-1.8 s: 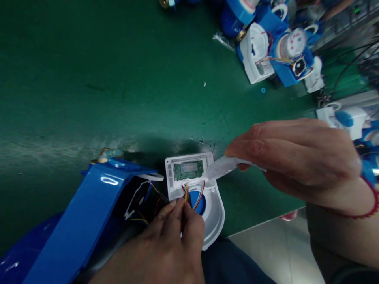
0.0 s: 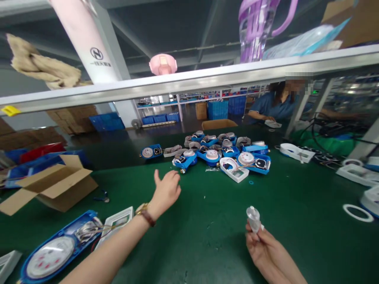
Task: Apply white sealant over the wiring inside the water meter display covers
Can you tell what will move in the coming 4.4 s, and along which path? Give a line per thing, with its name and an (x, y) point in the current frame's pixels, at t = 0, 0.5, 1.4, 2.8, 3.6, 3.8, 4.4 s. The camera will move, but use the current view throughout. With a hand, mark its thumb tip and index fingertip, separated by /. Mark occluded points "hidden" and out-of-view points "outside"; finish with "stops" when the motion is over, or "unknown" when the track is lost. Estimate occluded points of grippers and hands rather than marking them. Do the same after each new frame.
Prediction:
white sealant tube: (253, 219) (267, 219) (259, 227) (283, 280) (292, 270) (275, 270) (247, 273)
blue water meter body: (186, 161) (191, 169) outside outside stops
white meter display cover: hidden (181, 161) (169, 233) outside outside outside outside
white plastic ring: hidden hidden (129, 282) (228, 257) hidden hidden outside
left hand: (178, 187)/(178, 179) (197, 181)/(195, 174) (180, 217)/(177, 208) (218, 276)/(216, 267) outside outside outside
right hand: (250, 228)/(256, 224) (264, 227)/(266, 222) (257, 238)/(262, 233) outside/(264, 276) (275, 281)/(274, 267) (259, 282)/(259, 267) outside/(235, 274)

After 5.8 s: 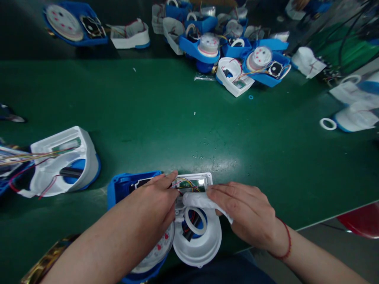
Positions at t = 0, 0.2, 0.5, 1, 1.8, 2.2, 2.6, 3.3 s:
white sealant tube: (203, 201) (203, 199) (204, 198) (203, 197) (214, 198) (209, 200) (218, 196) (226, 195)
right hand: (217, 206)/(206, 198) (218, 205)/(204, 194) (220, 200)/(207, 197) (222, 198)/(209, 195) (234, 197)/(222, 193) (226, 200)/(217, 196) (240, 191)/(226, 191) (249, 193)/(238, 191)

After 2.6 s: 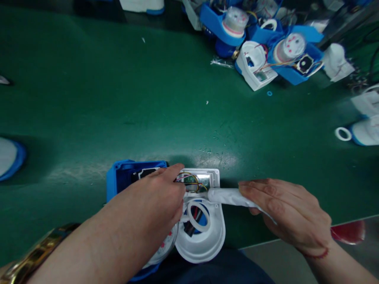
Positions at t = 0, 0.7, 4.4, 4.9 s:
white sealant tube: (231, 197) (239, 198) (197, 173) (205, 174)
left hand: (167, 204)/(172, 211) (160, 216)/(169, 216) unknown
right hand: (257, 195)/(241, 194) (267, 199)/(253, 195) (214, 166)/(204, 172) (227, 166)/(214, 170)

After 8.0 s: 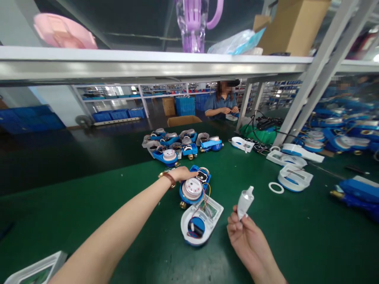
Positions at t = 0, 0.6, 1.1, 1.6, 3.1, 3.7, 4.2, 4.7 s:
white sealant tube: (245, 203) (189, 264) outside outside outside outside outside outside
blue water meter body: (195, 187) outside outside stops
white meter display cover: (201, 220) outside outside outside outside stops
left hand: (195, 178)/(191, 175) outside outside outside outside outside unknown
right hand: (238, 215)/(235, 210) outside/(186, 278) outside outside outside outside outside outside

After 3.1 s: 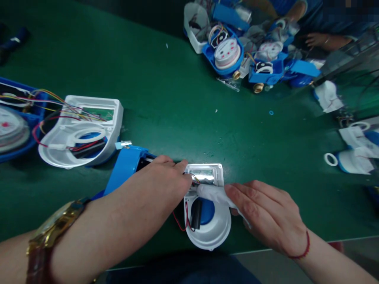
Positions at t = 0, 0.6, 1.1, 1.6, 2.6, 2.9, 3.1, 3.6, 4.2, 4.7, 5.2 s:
white sealant tube: (217, 195) (218, 195) (227, 194) (230, 189) hidden hidden (234, 174) (225, 172) (222, 169) stops
right hand: (234, 199)/(227, 192) (237, 196)/(230, 191) (246, 194)/(238, 190) (248, 188)/(240, 186) unknown

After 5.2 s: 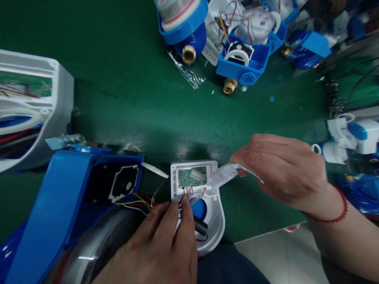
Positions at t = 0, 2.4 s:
white sealant tube: (225, 174) (214, 173)
right hand: (247, 163)/(237, 171) (237, 162)/(224, 169)

